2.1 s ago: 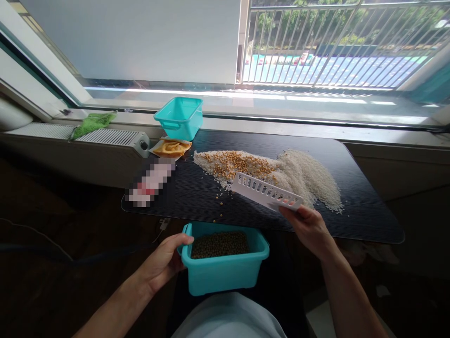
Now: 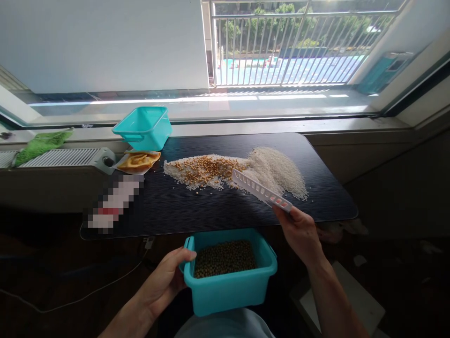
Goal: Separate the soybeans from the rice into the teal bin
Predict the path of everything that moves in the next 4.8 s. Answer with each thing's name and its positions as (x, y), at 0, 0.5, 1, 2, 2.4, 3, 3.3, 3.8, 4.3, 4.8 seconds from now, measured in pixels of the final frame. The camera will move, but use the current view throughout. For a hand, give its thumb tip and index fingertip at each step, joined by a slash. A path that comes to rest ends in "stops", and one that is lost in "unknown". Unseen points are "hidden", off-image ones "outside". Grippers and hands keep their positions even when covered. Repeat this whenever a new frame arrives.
teal bin with soybeans: (229, 269) (230, 269) (229, 269) (215, 265) (182, 262) (137, 264) (131, 265) (163, 270) (217, 272) (228, 270)
white slotted plastic scraper: (261, 190) (267, 186) (264, 191) (231, 208) (208, 207) (148, 209) (141, 227) (189, 246) (268, 186) (281, 200)
left hand: (199, 253)/(196, 253) (199, 252)/(196, 253) (196, 252)/(194, 252) (180, 253)/(178, 254) (146, 257)/(147, 255) (96, 269)/(93, 267) (88, 270)/(88, 268) (126, 268)/(131, 264) (185, 259)/(187, 256) (198, 255)/(196, 253)
right hand: (275, 205)/(268, 198) (278, 203)/(273, 196) (274, 209)/(270, 201) (242, 216)/(237, 210) (219, 215)/(213, 210) (165, 204)/(155, 205) (165, 213)/(157, 215) (210, 239)/(199, 237) (277, 201)/(275, 194) (291, 214)/(287, 207)

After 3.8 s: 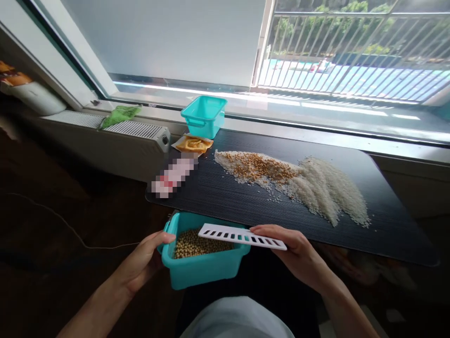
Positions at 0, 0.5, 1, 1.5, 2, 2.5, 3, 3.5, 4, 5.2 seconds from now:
teal bin with soybeans: (205, 250) (259, 271) (271, 273) (271, 273) (262, 270) (262, 268) (266, 269) (269, 269) (297, 280) (276, 273)
white slotted plastic scraper: (242, 237) (325, 201) (340, 220) (333, 229) (291, 245) (317, 208) (302, 190) (326, 215) (358, 260) (312, 245)
left hand: (177, 237)/(180, 235) (231, 247)/(230, 244) (243, 247)/(239, 245) (242, 247)/(236, 246) (235, 246)/(234, 242) (235, 243)/(233, 243) (238, 243)/(233, 244) (240, 243)/(235, 244) (262, 248)/(257, 247) (243, 245)/(243, 244)
right hand: (265, 237)/(252, 232) (336, 220)/(332, 212) (353, 239)/(347, 230) (349, 247)/(340, 236) (308, 253)/(295, 243) (329, 226)/(320, 213) (316, 207)/(308, 198) (338, 232)/(330, 223) (370, 278)/(359, 261) (335, 253)/(318, 246)

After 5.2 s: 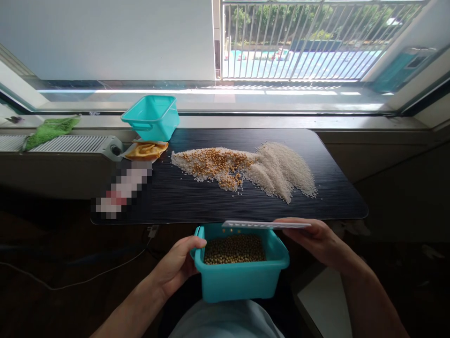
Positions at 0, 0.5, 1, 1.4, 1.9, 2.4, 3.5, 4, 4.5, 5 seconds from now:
teal bin with soybeans: (240, 260) (235, 258) (235, 258) (235, 258) (234, 257) (233, 257) (228, 257) (210, 254) (207, 256) (220, 257)
white slotted plastic scraper: (266, 225) (264, 181) (261, 187) (265, 193) (263, 193) (259, 194) (264, 206) (214, 206) (233, 217) (267, 179)
left hand: (207, 242)/(208, 241) (202, 242)/(198, 243) (202, 242)/(199, 241) (202, 242)/(200, 241) (201, 241)/(199, 241) (201, 242)/(198, 241) (195, 242)/(194, 240) (180, 242)/(178, 239) (175, 244)/(173, 244) (190, 242)/(188, 241)
right hand: (282, 228)/(272, 224) (275, 194)/(271, 187) (274, 200)/(268, 192) (278, 207)/(270, 199) (275, 207)/(269, 198) (273, 208)/(266, 200) (278, 217)/(269, 209) (231, 214)/(224, 211) (248, 224)/(237, 218) (279, 190)/(274, 183)

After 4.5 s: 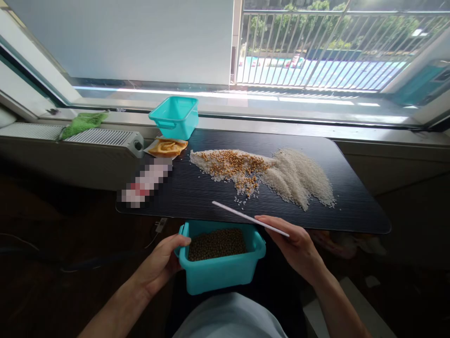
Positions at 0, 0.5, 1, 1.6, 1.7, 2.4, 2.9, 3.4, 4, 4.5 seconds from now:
teal bin with soybeans: (221, 254) (234, 257) (240, 257) stops
white slotted plastic scraper: (250, 219) (285, 185) (278, 185) (278, 198) (277, 198) (279, 203) (282, 207) (279, 214) (286, 188) (271, 185)
left hand: (192, 239)/(189, 240) (205, 239)/(203, 238) (211, 238)/(206, 239) (209, 239)/(206, 238) (209, 239)/(206, 238) (209, 239)/(207, 237) (209, 238)/(205, 239) (209, 239)/(208, 237) (210, 239)/(206, 239) (210, 238)/(204, 239)
right hand: (266, 227)/(254, 220) (297, 196)/(291, 189) (290, 198)/(284, 192) (291, 212)/(284, 203) (291, 213)/(283, 205) (293, 219)/(284, 209) (297, 224)/(286, 214) (294, 230)/(284, 220) (291, 206)/(287, 201) (284, 198)/(278, 193)

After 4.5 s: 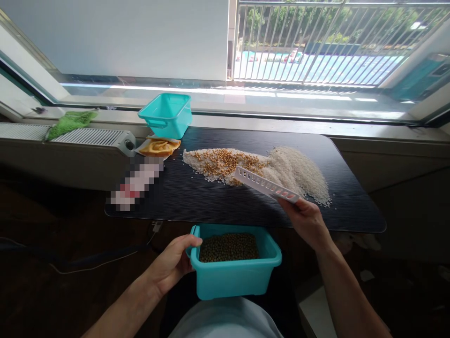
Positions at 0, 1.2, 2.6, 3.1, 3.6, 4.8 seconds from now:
teal bin with soybeans: (234, 260) (234, 260) (234, 259) (230, 259) (226, 258) (207, 257)
white slotted plastic scraper: (266, 185) (268, 190) (260, 209) (287, 217) (245, 223) (242, 179)
right hand: (279, 199)/(273, 193) (279, 205)/(274, 197) (277, 219)/(269, 212) (301, 232)/(294, 222) (264, 231)/(255, 226) (254, 190)/(248, 186)

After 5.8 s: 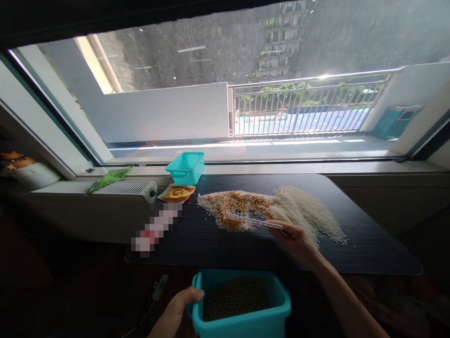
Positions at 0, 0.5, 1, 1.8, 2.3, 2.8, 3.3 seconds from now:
left hand: (205, 290)/(202, 285) (205, 289)/(202, 289) (201, 286)/(198, 283) (197, 286)/(190, 290) stops
right hand: (268, 227)/(261, 224) (269, 228)/(264, 220) (275, 225)/(273, 219) (276, 224)/(273, 218) (277, 224)/(273, 219) (274, 225)/(271, 219) (272, 226)/(268, 221)

